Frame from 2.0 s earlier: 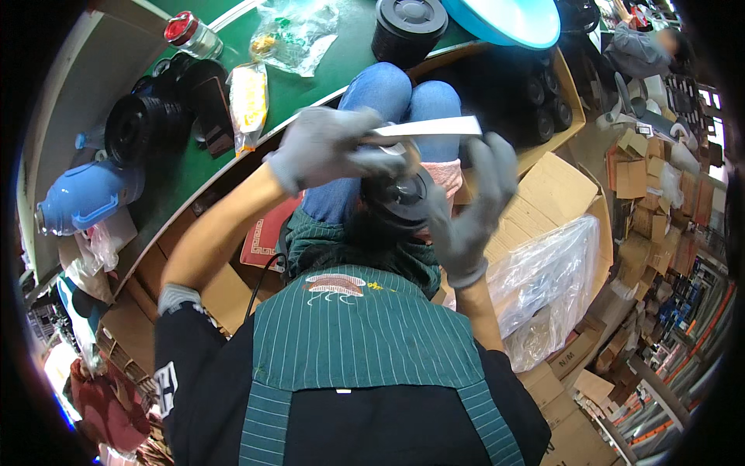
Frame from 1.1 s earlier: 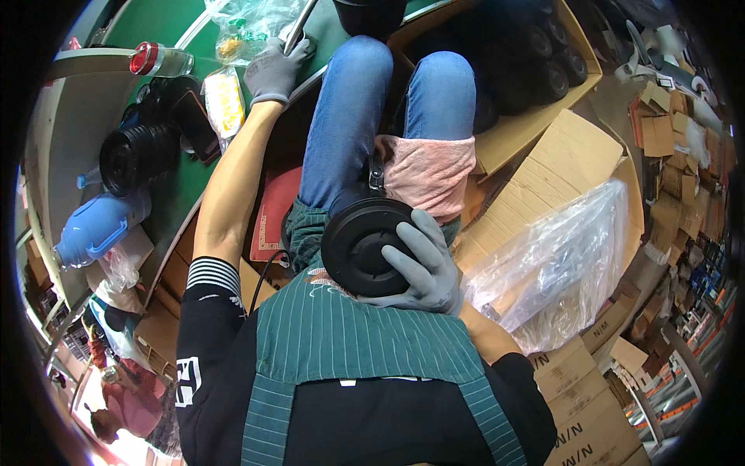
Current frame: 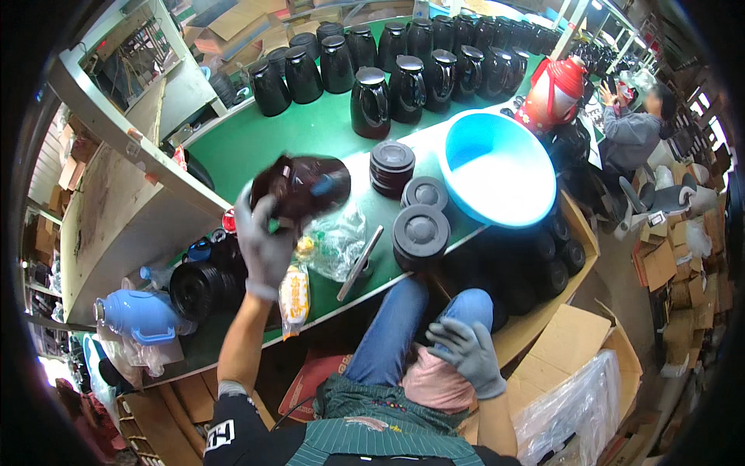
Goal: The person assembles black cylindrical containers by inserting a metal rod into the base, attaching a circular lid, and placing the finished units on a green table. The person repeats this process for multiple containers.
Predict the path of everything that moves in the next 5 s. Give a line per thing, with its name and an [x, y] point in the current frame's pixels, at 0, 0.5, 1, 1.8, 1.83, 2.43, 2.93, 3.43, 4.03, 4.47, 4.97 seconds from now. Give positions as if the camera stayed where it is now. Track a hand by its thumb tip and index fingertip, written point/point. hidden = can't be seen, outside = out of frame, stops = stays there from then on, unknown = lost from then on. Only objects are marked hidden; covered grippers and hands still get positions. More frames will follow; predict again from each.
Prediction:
glossy black thermos jug: [303, 190] [323, 165] [381, 316] [313, 131] [312, 135] [337, 128] [334, 126] stops
blue plastic basin: [498, 169] [498, 169] [498, 169] [498, 169] [498, 169] [507, 163] [643, 437] [579, 448] [559, 444] [569, 430] [555, 439]
left hand: [304, 219]/[281, 195] [314, 185]/[295, 139] [358, 350]/[349, 252] [313, 137]/[291, 123] [316, 137]/[295, 122] [327, 135]/[323, 105] [392, 129]/[400, 109] [505, 376]/[521, 370] [475, 393]/[488, 389] [545, 394]/[558, 375] [576, 398]/[601, 362]
right hand: [475, 324]/[439, 323] [477, 299]/[462, 285] [472, 346]/[472, 328] [514, 270]/[507, 261] [517, 262]/[508, 254] [511, 207]/[503, 204] outside outside [515, 456]/outside [537, 434]/[540, 456] [525, 447]/[514, 453]

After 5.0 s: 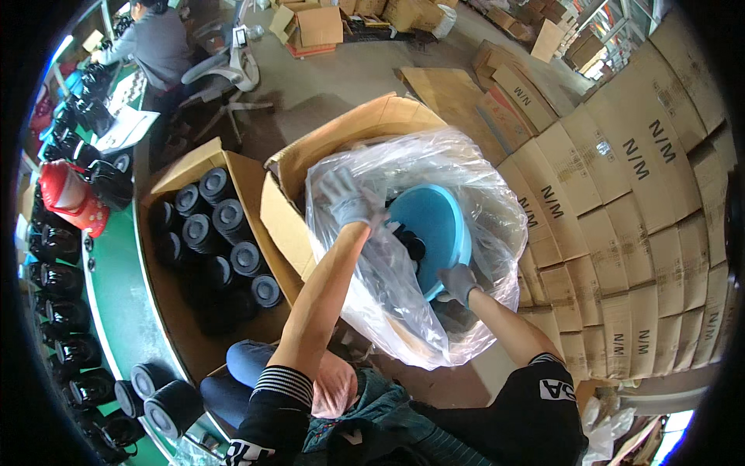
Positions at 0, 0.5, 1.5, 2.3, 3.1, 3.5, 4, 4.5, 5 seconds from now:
blue plastic basin: [431, 236] [424, 242] [420, 241] [457, 269] [198, 256] [105, 298] [104, 294] [101, 299] [101, 299]
large clear plastic bag: [417, 242] [416, 248] [425, 274] [394, 258] [359, 225] stops
left hand: [380, 202]/[340, 165] [327, 197]/[329, 200] [311, 218]/[314, 223] [263, 179]/[280, 189] [270, 411]/[192, 399] [272, 465]/[265, 457] [254, 456]/[250, 448] [167, 449]/[160, 450] [124, 428]/[129, 436]
right hand: [432, 270]/[440, 276] [426, 286]/[427, 285] [396, 284]/[393, 278] [476, 321]/[469, 321] [368, 247]/[362, 248] [154, 287]/[152, 288] [133, 276]/[138, 283] [177, 345]/[172, 334] [109, 340]/[89, 332]

